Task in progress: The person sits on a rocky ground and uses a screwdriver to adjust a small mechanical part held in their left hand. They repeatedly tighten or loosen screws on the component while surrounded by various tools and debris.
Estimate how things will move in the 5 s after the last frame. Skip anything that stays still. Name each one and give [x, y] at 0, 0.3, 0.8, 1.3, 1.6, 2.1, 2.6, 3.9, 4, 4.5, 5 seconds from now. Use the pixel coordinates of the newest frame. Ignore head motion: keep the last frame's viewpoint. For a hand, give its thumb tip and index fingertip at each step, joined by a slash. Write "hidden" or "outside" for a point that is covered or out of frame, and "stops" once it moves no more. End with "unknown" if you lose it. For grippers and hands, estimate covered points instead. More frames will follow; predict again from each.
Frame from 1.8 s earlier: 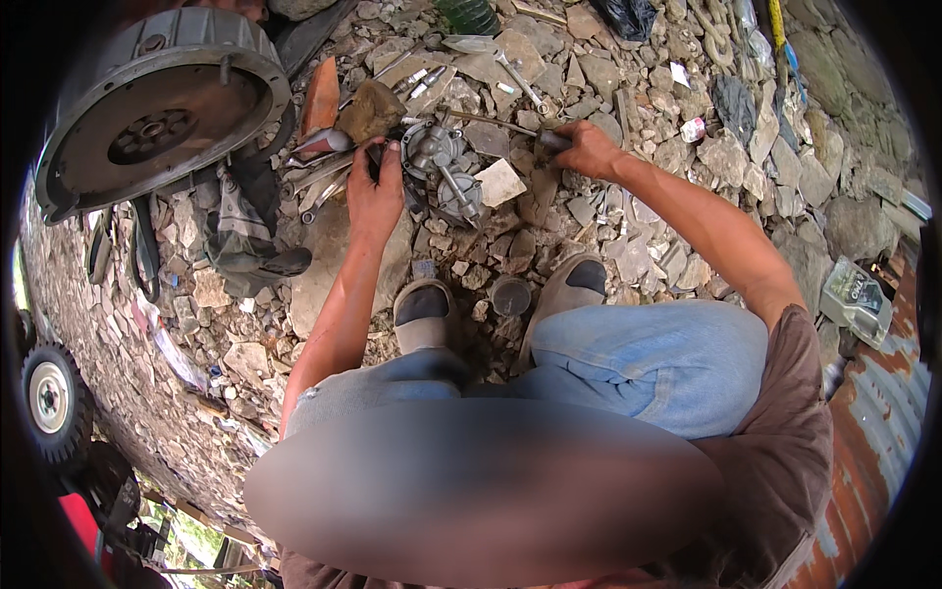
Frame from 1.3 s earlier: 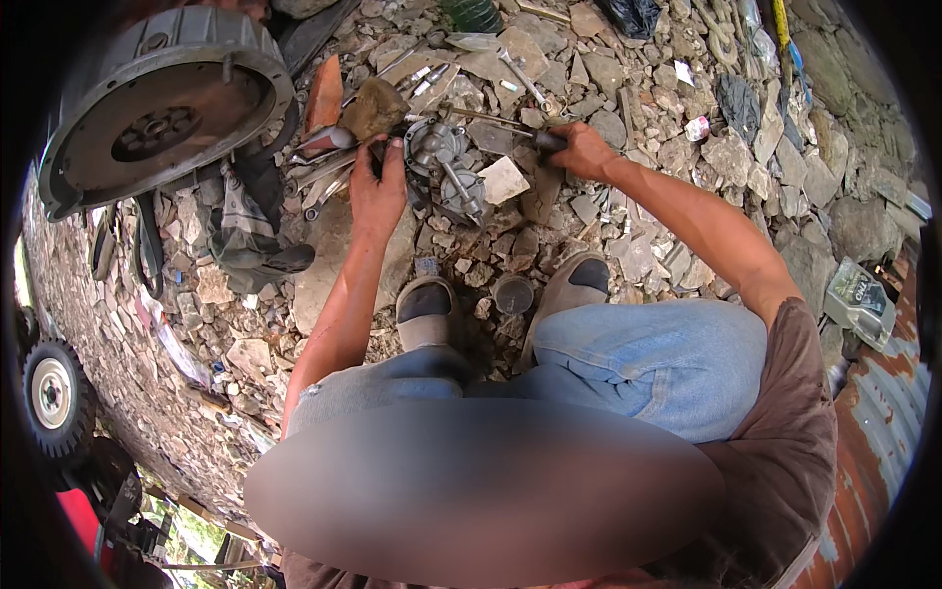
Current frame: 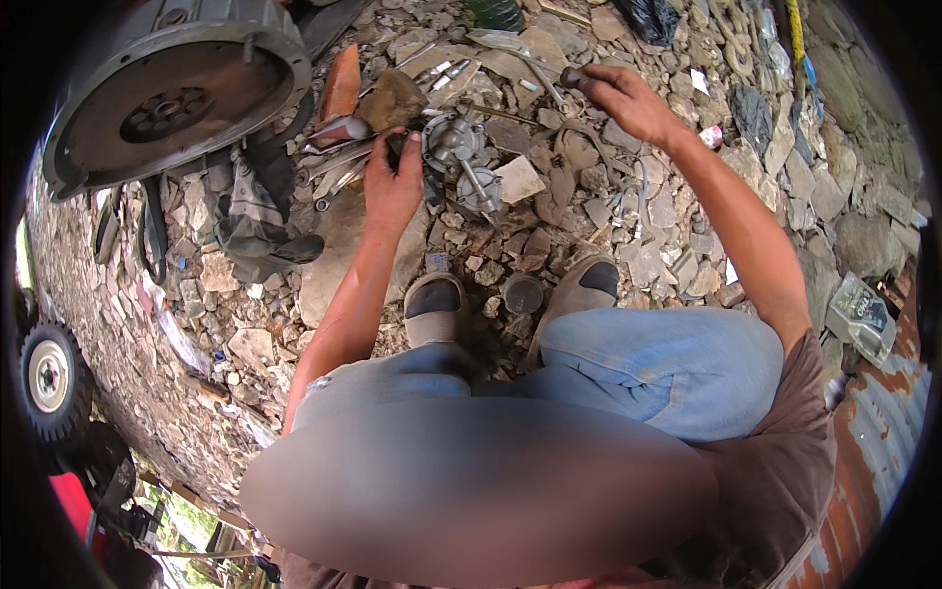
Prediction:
dark-handled screwdriver: [564, 75] [521, 76] [505, 106] [495, 110] [493, 110] [487, 114] [484, 115] hidden hidden hidden hidden
right hand: [577, 91]/[576, 71] [547, 72]/[554, 56] [538, 103]/[542, 86] [524, 101]/[529, 89] [519, 98]/[522, 87] [511, 103]/[509, 91] [508, 101]/[508, 91] [507, 104]/[509, 96] [511, 104]/[512, 96] [503, 104]/[506, 96] [498, 106]/[504, 96]

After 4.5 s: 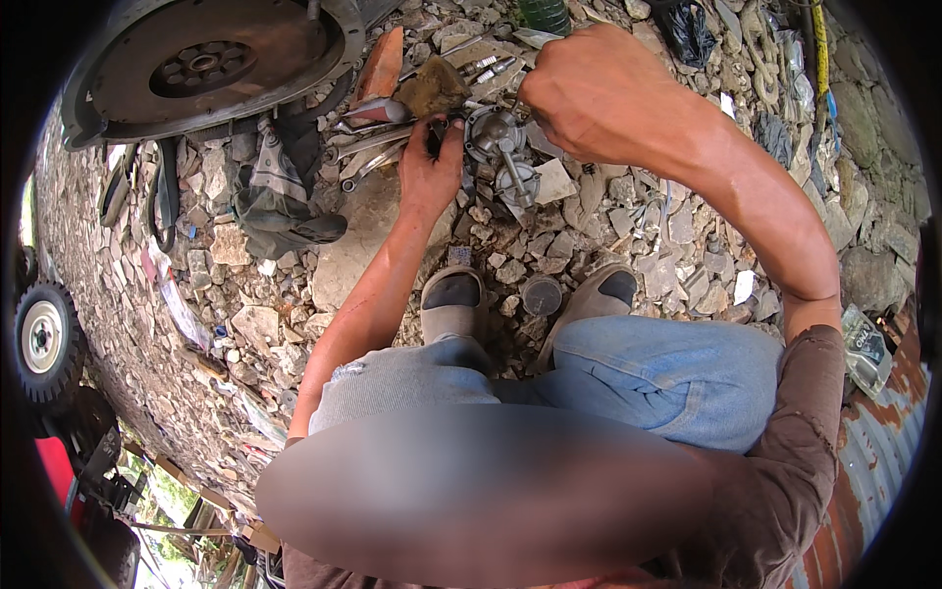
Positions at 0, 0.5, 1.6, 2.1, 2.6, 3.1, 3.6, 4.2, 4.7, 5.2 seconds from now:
dark-handled screwdriver: hidden hidden hidden hidden [546, 103] [584, 80] [543, 115] [544, 116] [534, 120] [530, 117]
right hand: [557, 105]/[560, 97] [551, 106]/[557, 97] [541, 96]/[527, 77] [549, 97]/[545, 84] [574, 94]/[573, 85] [632, 97]/[605, 64] [529, 142]/[531, 119] [531, 134]/[524, 115] [531, 136]/[522, 112] [530, 128]/[521, 106]

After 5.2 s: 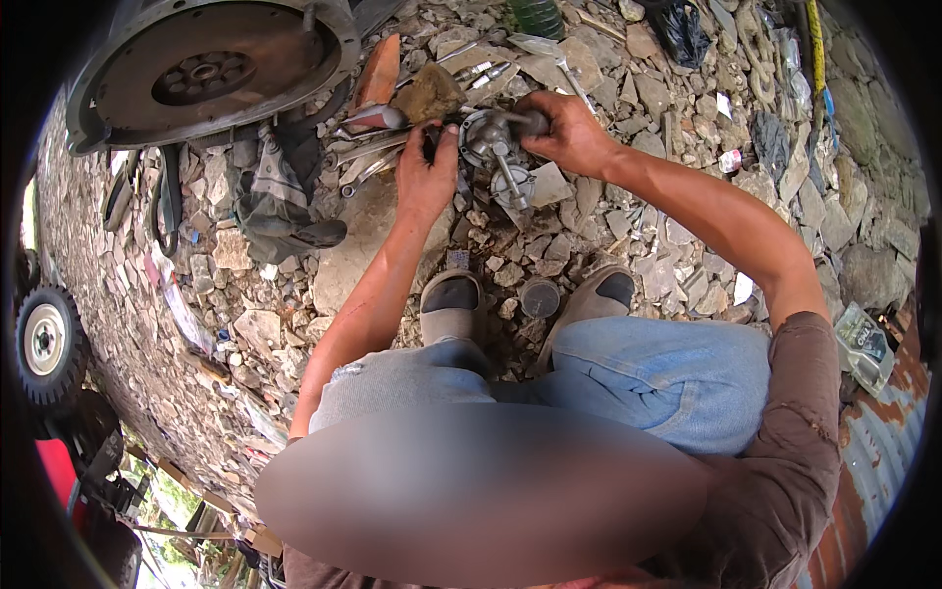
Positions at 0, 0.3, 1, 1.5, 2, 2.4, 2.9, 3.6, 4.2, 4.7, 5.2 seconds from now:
dark-handled screwdriver: [527, 121] [631, 82] [637, 145] [632, 142] [619, 150] [591, 153] [585, 157] [626, 91] [560, 130] [541, 135] [534, 136]
left hand: [453, 131]/[442, 127] [452, 131]/[440, 126] [439, 131]/[434, 128] [436, 130]/[433, 125] [434, 131]/[431, 127] [434, 130]/[433, 125] [438, 131]/[434, 126] [447, 134]/[437, 127] [454, 132]/[442, 125] stops
right hand: [526, 131]/[518, 110] [594, 103]/[591, 101] [619, 167]/[611, 166] [614, 162]/[604, 164] [613, 173]/[617, 172] [600, 173]/[599, 161] [595, 172]/[593, 157] [628, 112]/[617, 107] [582, 137]/[589, 125] [572, 139]/[568, 123] [568, 141]/[562, 125]

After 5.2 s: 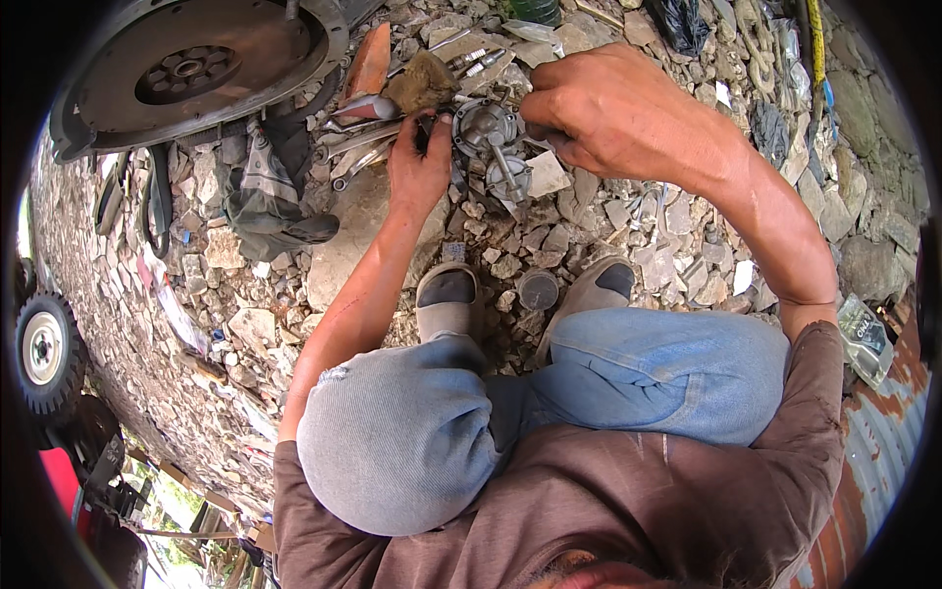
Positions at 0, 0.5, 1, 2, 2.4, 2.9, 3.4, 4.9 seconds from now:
dark-handled screwdriver: [528, 125] [505, 106] [501, 105] [500, 106] [499, 105] [499, 105] [500, 105] [476, 101]
right hand: [564, 130]/[557, 113] [545, 125]/[551, 120] [558, 130]/[551, 117] [544, 123]/[546, 116] [557, 129]/[548, 114] [544, 122]/[549, 117] [544, 123]/[549, 116] [538, 116]/[520, 93]

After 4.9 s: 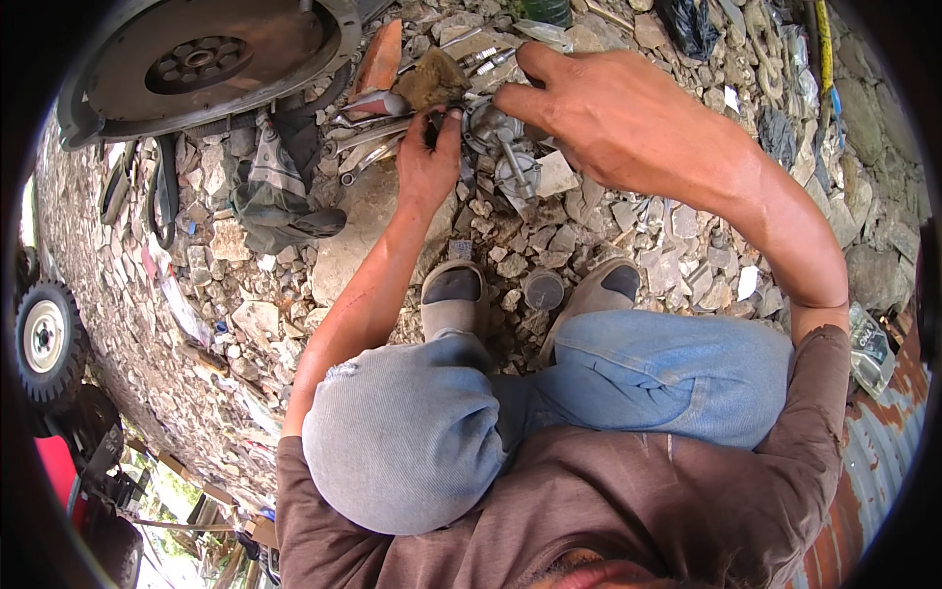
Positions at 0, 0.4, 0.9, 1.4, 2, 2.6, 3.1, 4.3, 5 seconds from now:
dark-handled screwdriver: [490, 97] [493, 97] [498, 96] [501, 96] [538, 103] [555, 104] [526, 118] [547, 101] [636, 105]
right hand: [551, 115]/[534, 91] [542, 126]/[527, 96] [571, 105]/[548, 82] [563, 118]/[555, 88] [583, 115]/[581, 99] [532, 146]/[535, 131] [522, 144]/[527, 129] [524, 141]/[528, 134] [612, 135]/[608, 127]

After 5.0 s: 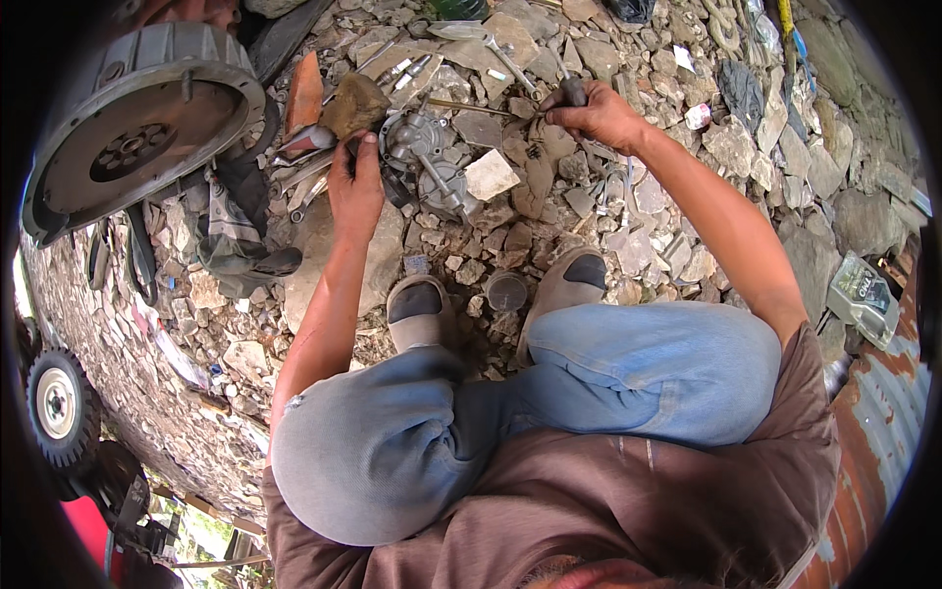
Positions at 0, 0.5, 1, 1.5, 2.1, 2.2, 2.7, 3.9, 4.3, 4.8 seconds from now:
dark-handled screwdriver: [570, 84] [551, 119] [550, 142] [529, 110] [418, 148] [419, 146] [356, 138] [346, 144] [348, 138] [374, 143]
left hand: [369, 138]/[367, 134] [363, 140]/[363, 136] [368, 137]/[366, 133] [374, 137]/[371, 135] [386, 134]/[379, 132] stops
right hand: [548, 121]/[544, 113] [548, 150]/[546, 139] [553, 157]/[551, 140] [531, 142]/[529, 122] [444, 146]/[450, 124] [440, 143]/[448, 121] [403, 150]/[406, 139] [388, 170]/[376, 146] [389, 167]/[387, 144] [428, 143]/[417, 125]

